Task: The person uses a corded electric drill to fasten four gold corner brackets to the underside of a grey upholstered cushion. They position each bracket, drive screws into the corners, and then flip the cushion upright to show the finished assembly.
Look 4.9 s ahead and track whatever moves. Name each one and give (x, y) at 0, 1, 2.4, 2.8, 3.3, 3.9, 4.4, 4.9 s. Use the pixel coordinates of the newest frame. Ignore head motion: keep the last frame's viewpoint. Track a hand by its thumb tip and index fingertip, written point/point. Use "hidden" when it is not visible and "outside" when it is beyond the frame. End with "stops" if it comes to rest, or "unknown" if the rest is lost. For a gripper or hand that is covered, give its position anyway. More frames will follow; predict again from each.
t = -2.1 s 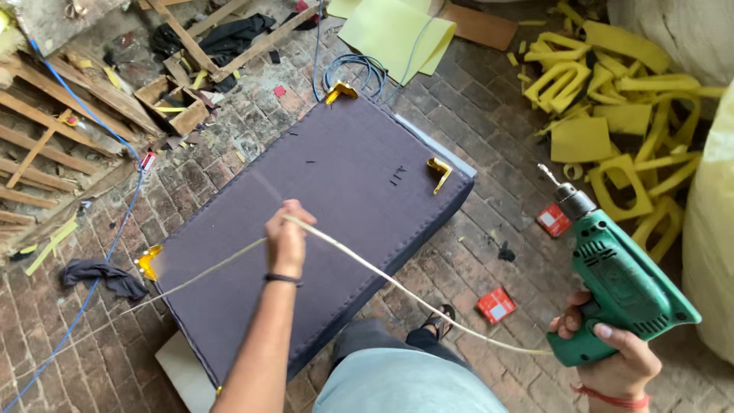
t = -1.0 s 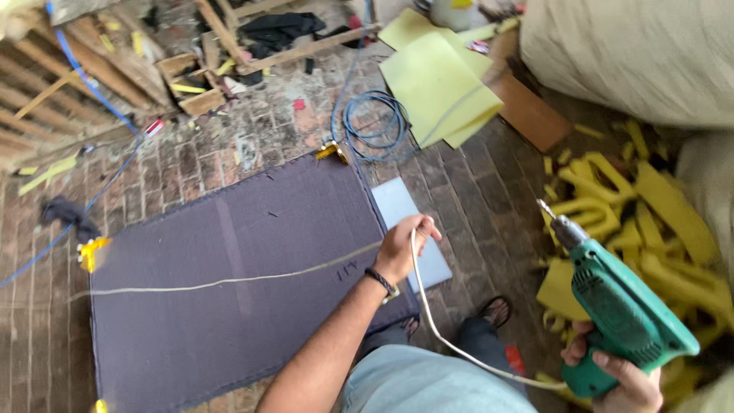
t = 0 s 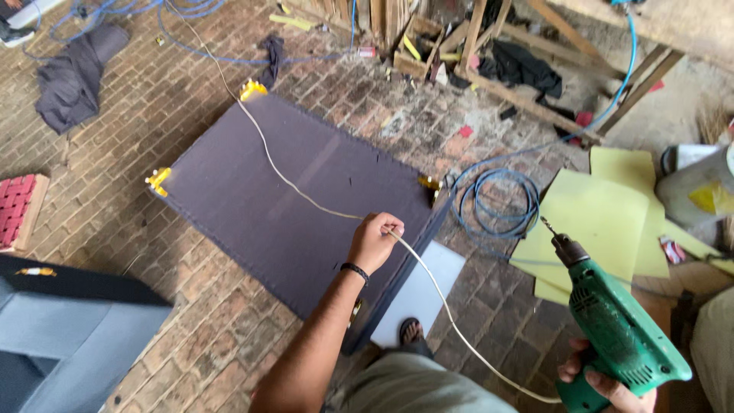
green electric drill: (617, 327) (548, 151) (430, 266) (425, 267) (416, 275) (402, 275) (410, 280) (408, 273)
white power cord: (390, 232) (383, 217) stops
left hand: (401, 228)/(399, 225) (409, 259)/(397, 251) (346, 320)/(348, 321) (353, 277)/(348, 277) (344, 286)/(347, 284) (334, 284)/(344, 284) (342, 287)/(350, 287) (347, 314)/(332, 322)
right hand: (593, 375)/(598, 333) (571, 186)/(542, 170) (452, 288)/(443, 285) (439, 287)/(429, 280) (431, 294)/(419, 280) (416, 292)/(404, 281) (424, 296)/(412, 285) (423, 292)/(410, 280)

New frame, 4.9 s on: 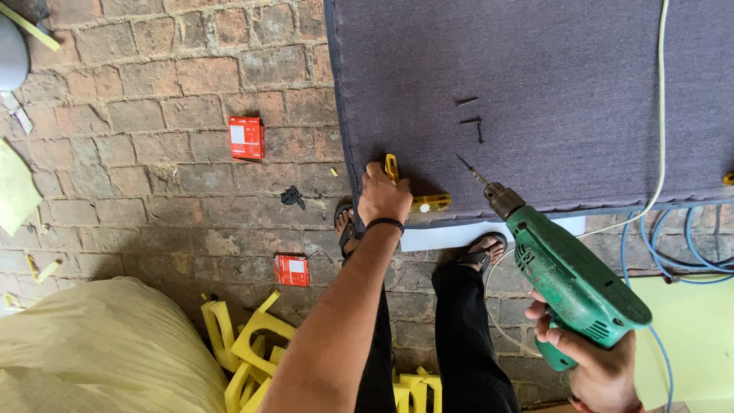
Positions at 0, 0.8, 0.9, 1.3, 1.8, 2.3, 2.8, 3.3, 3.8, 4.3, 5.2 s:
green electric drill: (571, 275) (503, 293) (498, 293) (492, 291) (488, 292) (481, 289) (469, 286) (471, 274) (465, 272) (458, 272) (465, 270)
gold corner bracket: (406, 195) (376, 212) (376, 213) (376, 217) (378, 218) (380, 218) (380, 220) (382, 222) (381, 224) (381, 223) (375, 219)
black screw: (463, 162) (411, 216) (409, 222) (406, 225) (407, 227) (406, 227) (403, 227) hidden hidden hidden hidden
left hand: (406, 180)/(377, 167) (369, 201)/(351, 187) (371, 202)/(352, 188) (371, 204)/(354, 195) (375, 204)/(355, 195) (376, 207)/(356, 196) (376, 208)/(352, 195) (379, 211)/(357, 201) (380, 212)/(360, 204) (373, 216)/(360, 202) (372, 197)/(349, 188)
right hand: (558, 334)/(558, 283) (514, 345)/(509, 319) (511, 343)/(508, 319) (504, 341)/(504, 325) (499, 339)/(503, 326) (495, 329)/(505, 317) (483, 326)/(491, 307) (493, 309)/(502, 297) (493, 304)/(498, 290) (494, 307)/(496, 296) (479, 312)/(490, 310)

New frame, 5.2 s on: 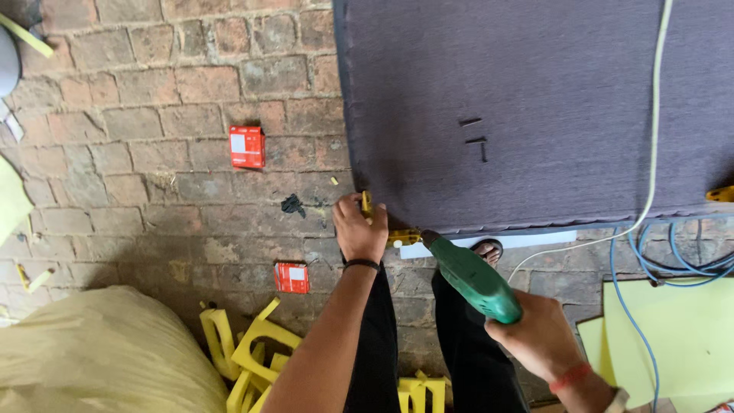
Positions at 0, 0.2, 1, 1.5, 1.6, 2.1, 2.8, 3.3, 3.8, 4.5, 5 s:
green electric drill: (473, 279) (527, 264) (461, 277) (426, 267) (413, 265) (408, 255) (417, 252) (412, 233) (409, 226) (422, 235) (411, 227)
gold corner bracket: (384, 228) (366, 208) stops
black screw: (470, 122) (470, 122) (386, 205) hidden hidden hidden hidden hidden hidden hidden hidden
left hand: (378, 205)/(356, 197) (435, 163)/(431, 153) (378, 197)/(386, 200) (381, 206)/(399, 202) (375, 204)/(387, 197) (380, 205)/(383, 200) (376, 203)/(385, 200) (386, 205)/(397, 216) (384, 203)/(395, 209) (401, 209)/(409, 213) (389, 203)/(400, 206)
right hand: (487, 319)/(497, 317) (528, 313)/(536, 315) (479, 329)/(480, 317) (445, 304)/(452, 293) (434, 299)/(439, 286) (425, 292)/(436, 277) (432, 288)/(443, 272) (433, 245)/(448, 254) (438, 242)/(453, 250) (440, 256)/(453, 260) (433, 238)/(446, 245)

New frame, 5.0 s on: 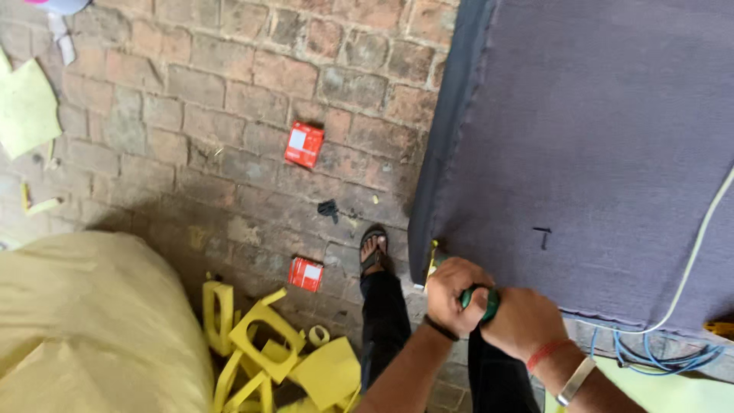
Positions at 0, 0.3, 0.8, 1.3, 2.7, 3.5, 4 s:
green electric drill: (483, 302) (480, 300) (510, 310) (619, 326) (525, 337) (517, 341) (486, 338)
black screw: (541, 229) (541, 229) (541, 229) (535, 229) (447, 275) (443, 280) hidden
left hand: (489, 291)/(488, 289) (488, 291)/(486, 285) (522, 301)/(525, 297) (532, 226)/(533, 224) (436, 264)/(440, 266) (435, 273)/(442, 271) (444, 278)/(441, 273)
right hand: (490, 310)/(498, 318) (485, 308)/(492, 319) (507, 332)/(512, 326) (615, 372)/(608, 353) (540, 380)/(542, 374) (534, 381)/(533, 363) (503, 376)/(500, 348)

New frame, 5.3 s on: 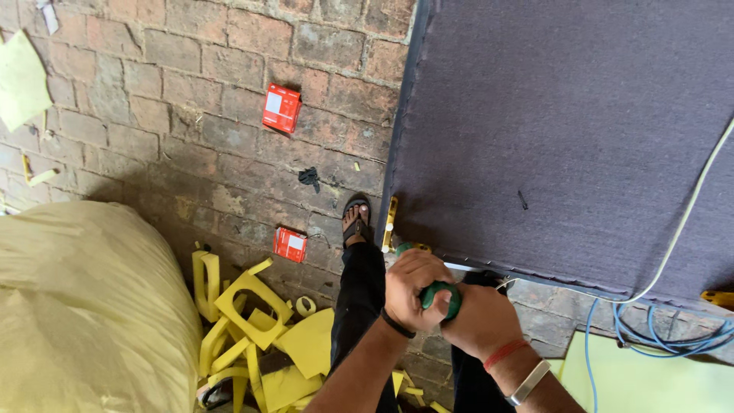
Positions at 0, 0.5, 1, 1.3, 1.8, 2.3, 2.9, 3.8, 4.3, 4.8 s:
green electric drill: (439, 296) (433, 294) (502, 295) (600, 309) (583, 308) (542, 296) (506, 290) (482, 236) (457, 233) (438, 242)
black screw: (523, 200) (523, 200) (523, 200) (515, 201) (493, 191) (460, 212) hidden hidden hidden hidden
left hand: (453, 290)/(446, 282) (449, 284)/(443, 277) (472, 211)/(469, 216) (521, 206)/(504, 208) (497, 190)/(485, 195) (455, 207)/(463, 214) (430, 240)/(438, 238) (408, 248)/(411, 244) (394, 243)/(409, 236) (407, 217)/(426, 212)
right hand: (449, 311)/(453, 312) (435, 301)/(447, 309) (500, 333)/(505, 329) (583, 359)/(582, 334) (566, 357)/(564, 335) (545, 348)/(540, 328) (528, 330)/(541, 329) (515, 265)/(523, 256) (498, 260)/(521, 263) (474, 266)/(488, 260)

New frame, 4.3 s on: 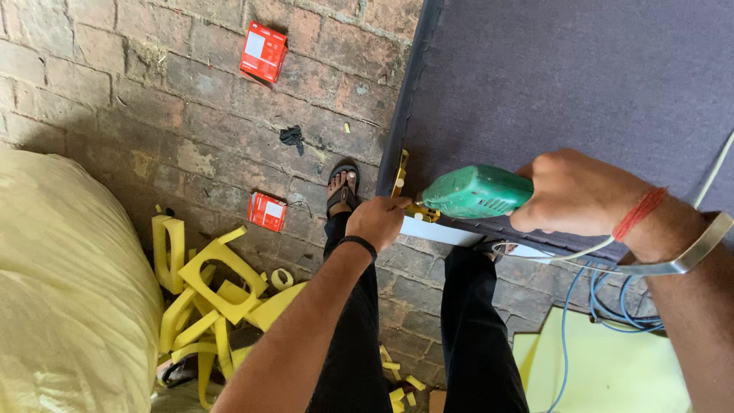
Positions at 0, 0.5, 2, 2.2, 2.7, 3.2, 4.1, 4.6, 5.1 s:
green electric drill: (476, 193) (457, 201) (437, 207) (436, 211) (456, 218) outside hidden hidden hidden
white power cord: (705, 189) (705, 189) (705, 189) (705, 189) (705, 189) (530, 367) (513, 274) (599, 258) hidden
left hand: (394, 207)/(410, 202) (427, 170)/(445, 167) (449, 183)/(453, 187) (441, 191)/(446, 190) (476, 195)/(472, 196) outside/(651, 384) (561, 399)/(559, 345) (711, 407)/(699, 368) unknown
right hand: (522, 223)/(547, 226) (497, 228)/(509, 223) (459, 223)/(468, 224) (459, 226)/(469, 231) (471, 236)/(475, 242) outside unknown

